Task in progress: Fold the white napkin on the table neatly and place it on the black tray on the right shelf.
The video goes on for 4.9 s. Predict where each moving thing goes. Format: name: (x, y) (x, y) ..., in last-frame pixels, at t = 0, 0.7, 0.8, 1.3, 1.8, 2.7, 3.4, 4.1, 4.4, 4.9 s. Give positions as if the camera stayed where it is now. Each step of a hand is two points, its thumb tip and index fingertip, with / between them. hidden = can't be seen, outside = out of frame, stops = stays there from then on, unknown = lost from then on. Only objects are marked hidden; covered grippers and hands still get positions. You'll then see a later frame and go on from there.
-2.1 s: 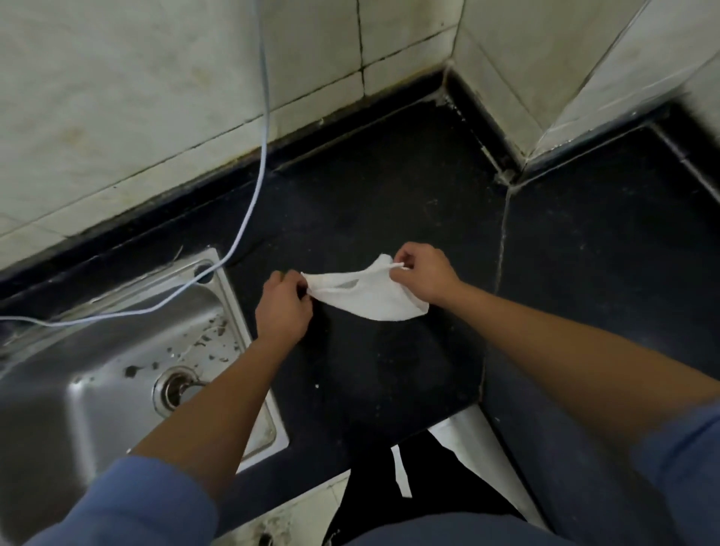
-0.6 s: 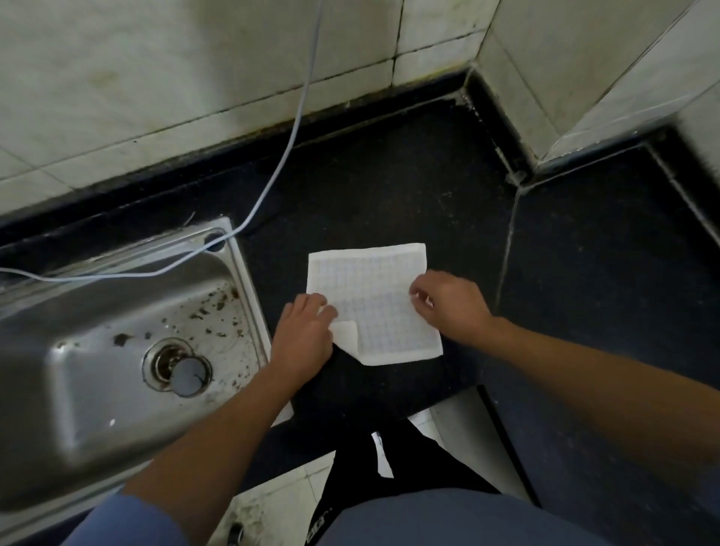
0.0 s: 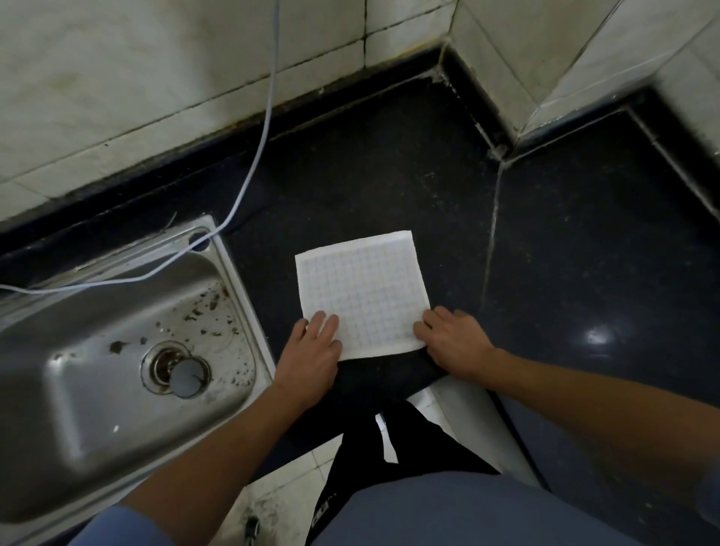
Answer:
white napkin: (362, 296) (358, 294) (357, 293) (353, 288) (352, 289) (317, 297) (320, 301) (305, 301) (328, 316) (603, 515)
left hand: (323, 376)/(321, 364) (298, 297)/(295, 306) (299, 294)/(293, 304) (321, 328)/(318, 331) (316, 330)/(310, 296) (257, 345)/(254, 334) (307, 328)/(296, 293) (249, 360)/(238, 344) (239, 331)/(235, 315) (470, 404)/(481, 366)
right hand: (447, 358)/(437, 344) (401, 250)/(400, 246) (400, 248)/(400, 244) (403, 312)/(403, 310) (397, 278)/(411, 264) (286, 312)/(295, 299) (341, 303)/(340, 282) (314, 302)/(302, 284) (322, 300)/(336, 289) (656, 539)/(648, 497)

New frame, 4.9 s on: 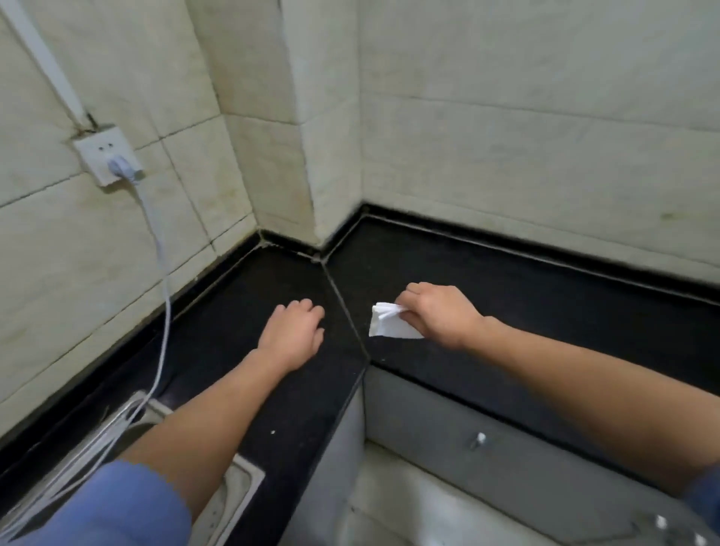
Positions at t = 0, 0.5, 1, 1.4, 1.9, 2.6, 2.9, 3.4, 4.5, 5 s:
white napkin: (393, 322) outside outside outside outside outside outside outside hidden hidden
left hand: (325, 325)/(323, 311) outside outside outside outside outside outside outside outside outside
right hand: (402, 309)/(400, 305) outside outside unknown

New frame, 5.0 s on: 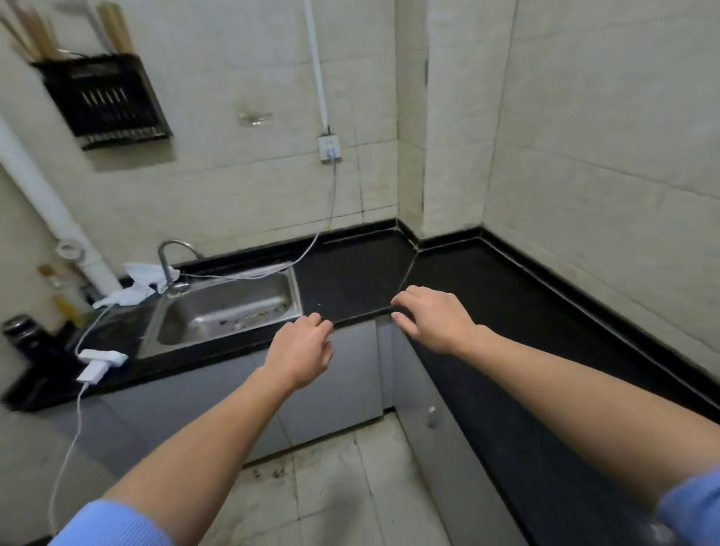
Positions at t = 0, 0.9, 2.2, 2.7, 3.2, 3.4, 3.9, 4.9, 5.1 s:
white napkin: (124, 296) (124, 296) (124, 296) (122, 295) (158, 280) (199, 275) (303, 253) (351, 279) (350, 283)
left hand: (329, 339)/(327, 332) (145, 288)/(143, 288) (145, 292)/(144, 280) (133, 291)/(136, 289) (146, 272)/(146, 272) (189, 267)/(191, 265) (295, 248)/(300, 248) (338, 280)/(335, 281) (335, 291)/(331, 288)
right hand: (392, 311)/(392, 298) (193, 266)/(192, 262) (172, 298)/(176, 298) (183, 296)/(187, 296) (223, 289)/(227, 287) (256, 288)/(261, 286) (333, 275)/(339, 273) (363, 271)/(369, 274) (359, 280)/(363, 281)

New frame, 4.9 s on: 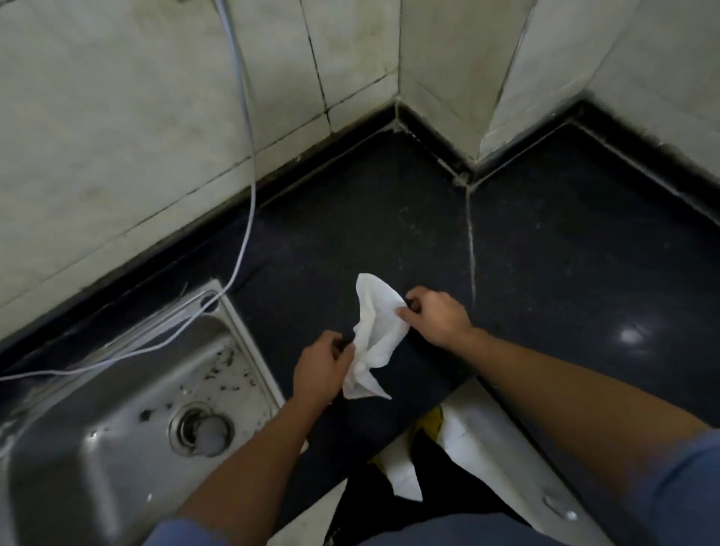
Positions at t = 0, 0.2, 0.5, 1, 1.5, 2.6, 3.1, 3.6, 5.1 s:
white napkin: (376, 332) (375, 336) (382, 330) (382, 336) (368, 314) (377, 329) (379, 338) (377, 324) (341, 336)
left hand: (352, 348)/(344, 344) (352, 369)/(345, 375) (317, 328)/(311, 325) (325, 333)/(323, 339) (354, 349)/(353, 349) (359, 389)/(355, 383) (336, 372)/(333, 380) (322, 317)/(314, 325) (298, 366)/(294, 344)
right hand: (397, 309)/(406, 301) (391, 324)/(395, 316) (430, 321)/(435, 315) (398, 284)/(403, 278) (399, 294)/(399, 296) (454, 383)/(441, 366) (441, 338)/(435, 334) (414, 282)/(419, 279) (345, 322)/(351, 315)

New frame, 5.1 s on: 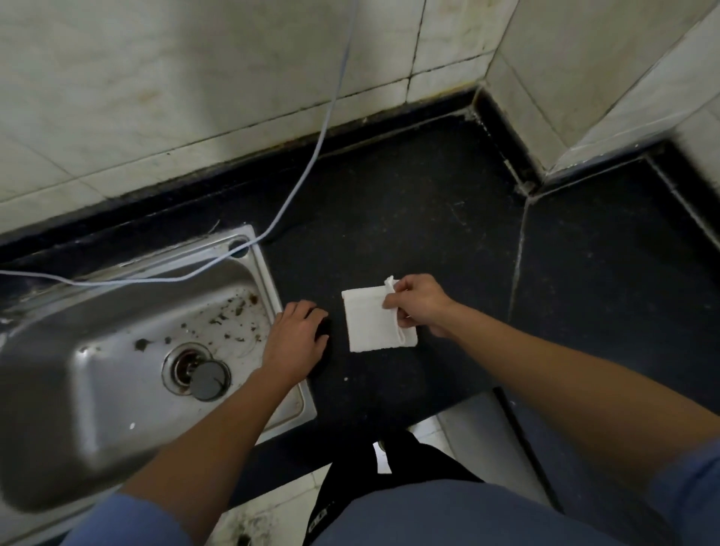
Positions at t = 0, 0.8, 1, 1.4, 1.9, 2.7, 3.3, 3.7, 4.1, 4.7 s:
white napkin: (378, 317) (373, 318) (375, 317) (374, 319) (382, 312) (665, 490) outside hidden hidden hidden
left hand: (324, 336)/(323, 313) (359, 337)/(357, 296) (359, 340)/(355, 296) (334, 339)/(330, 311) (294, 345)/(294, 325) (530, 375)/(545, 350) outside unknown
right hand: (385, 304)/(393, 299) (390, 336)/(391, 299) (390, 335)/(392, 294) (373, 306)/(372, 278) (380, 308)/(370, 283) (712, 489)/outside unknown

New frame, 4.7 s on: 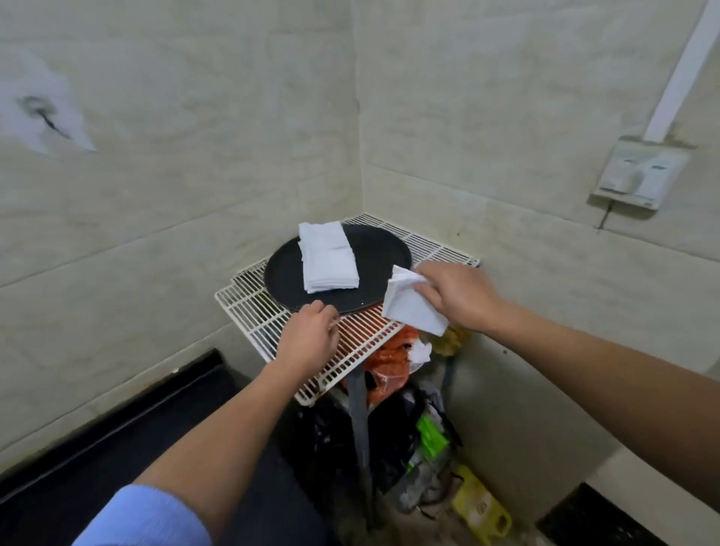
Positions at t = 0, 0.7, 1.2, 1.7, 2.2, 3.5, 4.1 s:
white napkin: (411, 301) (336, 222) (322, 232) (319, 236) (318, 237) hidden hidden
left hand: (338, 325)/(336, 316) (318, 260)/(315, 253) (323, 257)/(316, 245) (318, 257)/(311, 249) (291, 258)/(283, 247) unknown
right hand: (414, 281)/(412, 275) (334, 202)/(336, 202) (314, 219)/(314, 218) (315, 236)/(302, 220) (310, 230)/(301, 218) unknown

